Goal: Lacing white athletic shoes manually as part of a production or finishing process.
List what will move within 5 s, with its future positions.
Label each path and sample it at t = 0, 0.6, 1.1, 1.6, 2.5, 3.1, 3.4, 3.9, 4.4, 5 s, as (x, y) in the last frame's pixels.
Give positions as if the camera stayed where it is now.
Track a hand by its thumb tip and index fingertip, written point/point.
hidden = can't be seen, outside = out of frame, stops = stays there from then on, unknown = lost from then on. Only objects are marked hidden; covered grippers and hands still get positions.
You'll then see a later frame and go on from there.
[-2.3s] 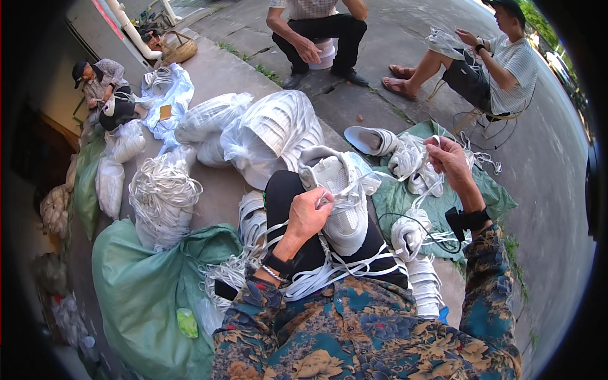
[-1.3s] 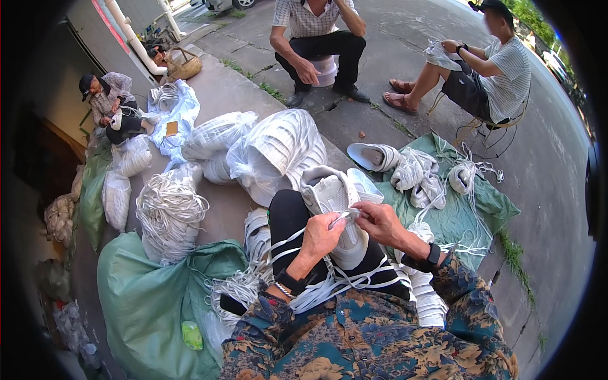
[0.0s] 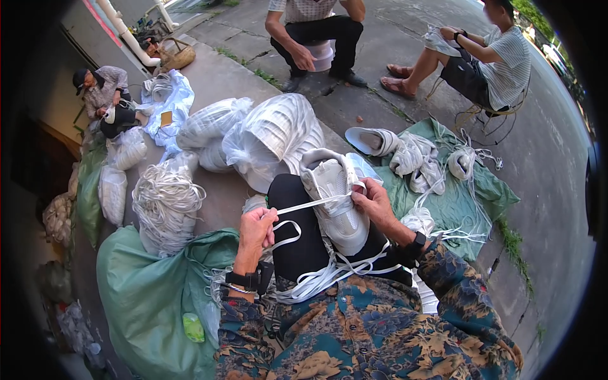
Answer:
flat white shoelace: (318, 202) (337, 196) (342, 194) (357, 199) (352, 204) (346, 206) (350, 205) (347, 206) (348, 204) (331, 202)
left hand: (274, 208)/(273, 217) (329, 205)/(325, 194) (292, 200)/(287, 184) (312, 200)/(317, 199) (306, 201)/(315, 200) (312, 204)/(314, 208) (317, 201)/(318, 204) (319, 201)/(313, 202) (315, 203)/(315, 206) (315, 199)/(314, 185)
right hand: (353, 195)/(353, 190) (350, 194)/(356, 190) (404, 163)/(404, 168) (509, 176)/(508, 178) (493, 229)/(492, 229) (477, 236)/(477, 238) (480, 238)/(480, 241) (465, 228)/(463, 230) (422, 202)/(417, 206) (341, 190)/(342, 186)

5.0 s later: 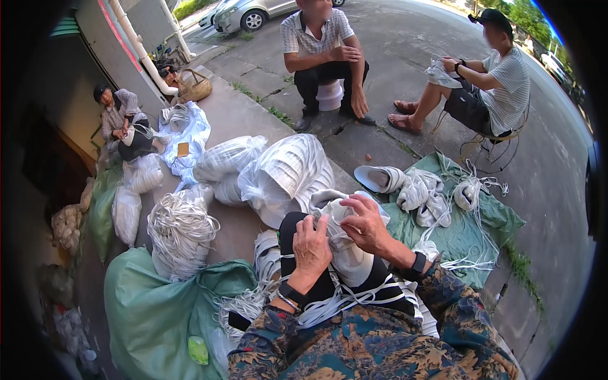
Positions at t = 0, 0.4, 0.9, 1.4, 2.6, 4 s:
flat white shoelace: (337, 237) (326, 238) (347, 236) (341, 242) (354, 233) (343, 229)
left hand: (323, 235)/(321, 222) (318, 238)/(322, 231) (334, 237)/(332, 222) (397, 282)/(394, 281) (346, 230)/(351, 224) (345, 229)/(347, 233)
right hand: (346, 227)/(347, 223) (331, 237)/(328, 233) (369, 212)/(371, 207) (372, 223)/(368, 226) (363, 226)/(366, 226) (349, 218)/(348, 212)

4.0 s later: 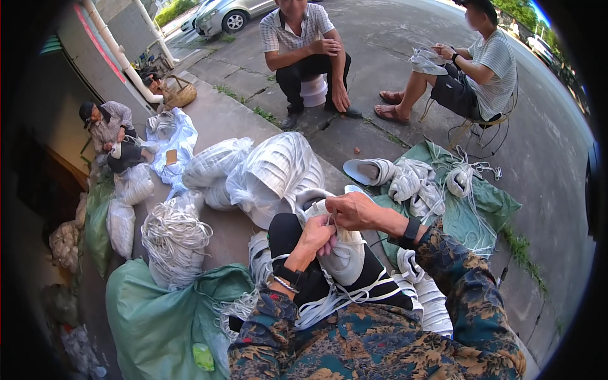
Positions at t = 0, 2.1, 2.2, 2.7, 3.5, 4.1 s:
flat white shoelace: (333, 226) (302, 232) (294, 231) (328, 227) (313, 237) (324, 229)
left hand: (335, 226)/(337, 230) (243, 237)/(247, 238) (243, 237)/(247, 240) (249, 238)/(255, 239) (228, 270)/(230, 272) (303, 249)/(300, 248)
right hand: (337, 215)/(336, 209) (322, 215)/(316, 214) (313, 241)/(309, 239) (409, 134)/(403, 138) (339, 225)/(337, 220) (350, 204)/(358, 203)

